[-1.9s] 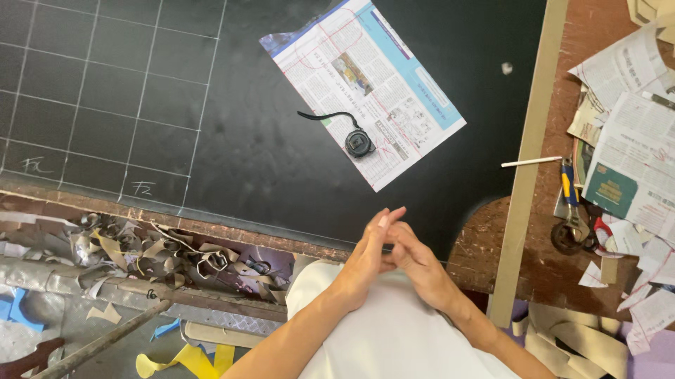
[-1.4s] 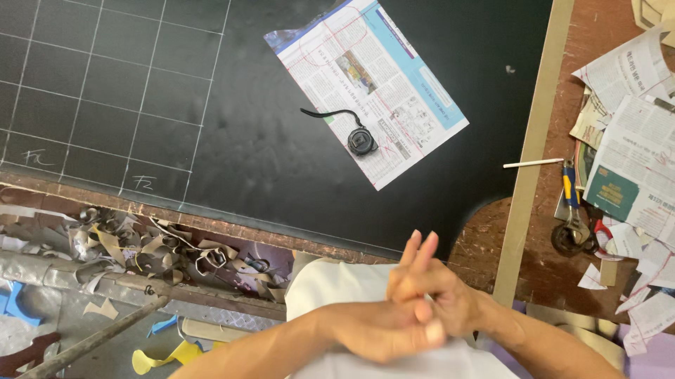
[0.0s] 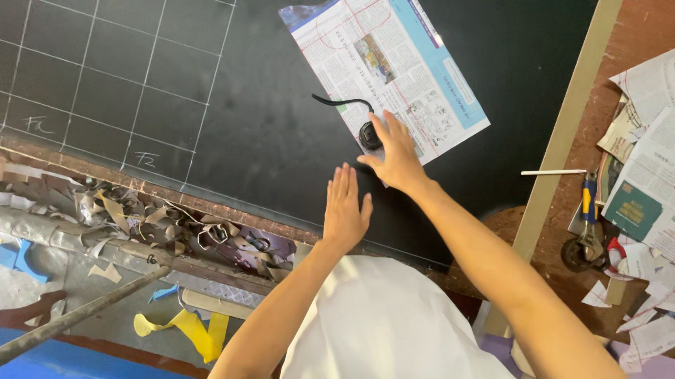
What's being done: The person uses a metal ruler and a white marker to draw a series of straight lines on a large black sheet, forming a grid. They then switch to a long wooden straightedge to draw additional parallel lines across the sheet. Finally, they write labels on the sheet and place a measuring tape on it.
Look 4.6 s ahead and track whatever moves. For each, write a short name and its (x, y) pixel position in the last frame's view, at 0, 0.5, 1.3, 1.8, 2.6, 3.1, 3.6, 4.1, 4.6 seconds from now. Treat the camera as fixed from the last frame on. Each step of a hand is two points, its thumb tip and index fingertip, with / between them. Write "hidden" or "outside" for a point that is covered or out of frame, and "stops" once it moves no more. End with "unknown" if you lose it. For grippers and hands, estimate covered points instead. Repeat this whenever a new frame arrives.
black tape measure: (370, 135) (459, 179) (443, 199) (434, 211) (418, 234) (343, 229) (294, 240) (275, 249) (289, 244)
newspaper pattern with light blue stripe: (388, 82) (395, 68) (428, 11) stops
newspaper pattern with dark green patch: (646, 189) (646, 189) (646, 189) (646, 189) (646, 189) (646, 189) (646, 189) (646, 189) outside
white marker pen: (554, 173) (554, 173) (554, 173) (554, 173) (554, 173) (554, 173) (553, 171) (593, 153) (615, 190)
left hand: (369, 197)/(351, 169) (390, 165)/(370, 117) (447, 231)/(470, 196) (443, 220)/(442, 206) (438, 243)/(427, 207) (349, 228)/(348, 221) (304, 238)/(301, 235) (287, 244)/(283, 243) (300, 241)/(295, 240)
right hand: (363, 159)/(373, 116) (445, 190)/(461, 162) (545, 188)/(556, 172) (539, 230)/(542, 223) (426, 242)/(418, 231) (513, 235)/(511, 228) (538, 186)/(542, 172) (582, 154)/(595, 147) (604, 179)/(635, 182)

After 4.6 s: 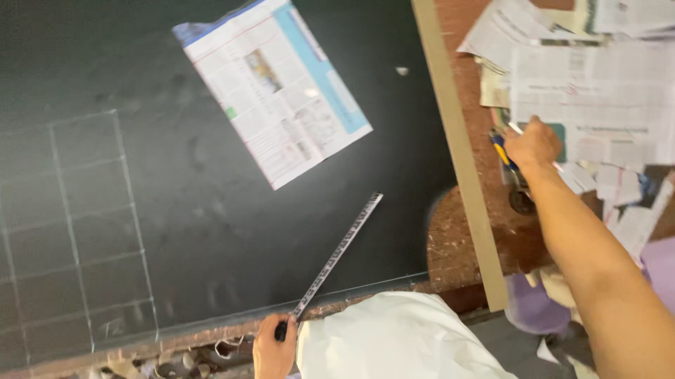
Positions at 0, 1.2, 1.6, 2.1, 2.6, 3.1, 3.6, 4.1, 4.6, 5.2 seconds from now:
black tape measure: (281, 331) (279, 320) (278, 319) (284, 319) (292, 316) (289, 309) (291, 308) (288, 309) (253, 307) (252, 259)
newspaper pattern with dark green patch: (591, 102) (352, 119) (359, 131) (309, 100) (288, 84) (282, 83) (281, 87) (284, 86) (307, 162) (307, 172)
white marker pen: (520, 132) (381, 209) (400, 223) (377, 169) (376, 143) (367, 139) (369, 143) (372, 146) (393, 225) (439, 230)
left hand: (291, 319)/(287, 321) (285, 305)/(282, 309) (289, 305)/(286, 308) (293, 305)/(291, 309) (300, 303)/(298, 306) (297, 297)/(294, 300) (298, 296)/(295, 300) (296, 297)/(293, 301) (262, 294)/(258, 295) (262, 253)/(259, 249)
right hand: (506, 127)/(532, 116) (363, 208)/(355, 199) (385, 223)/(374, 218) (359, 174)/(350, 170) (358, 138)/(342, 134) (348, 135)/(334, 133) (351, 140)/(335, 136) (357, 145)/(339, 140) (385, 221)/(366, 216) (435, 231)/(431, 212)

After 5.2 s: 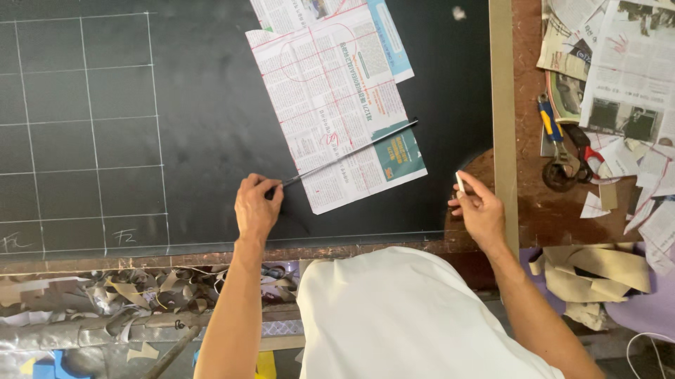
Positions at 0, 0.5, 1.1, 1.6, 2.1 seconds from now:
black tape measure: (269, 192) (258, 186) (262, 184) (264, 184) (224, 207)
white marker pen: (463, 194) (469, 197) (479, 184) (452, 199) (372, 204)
left hand: (280, 188)/(278, 184) (270, 183)/(268, 181) (272, 183)/(268, 179) (274, 183)/(269, 181) (236, 206)/(234, 203)
right hand: (458, 194)/(458, 175) (468, 184)/(462, 167) (460, 181)/(454, 173) (433, 187)/(425, 180) (363, 199)/(356, 179)

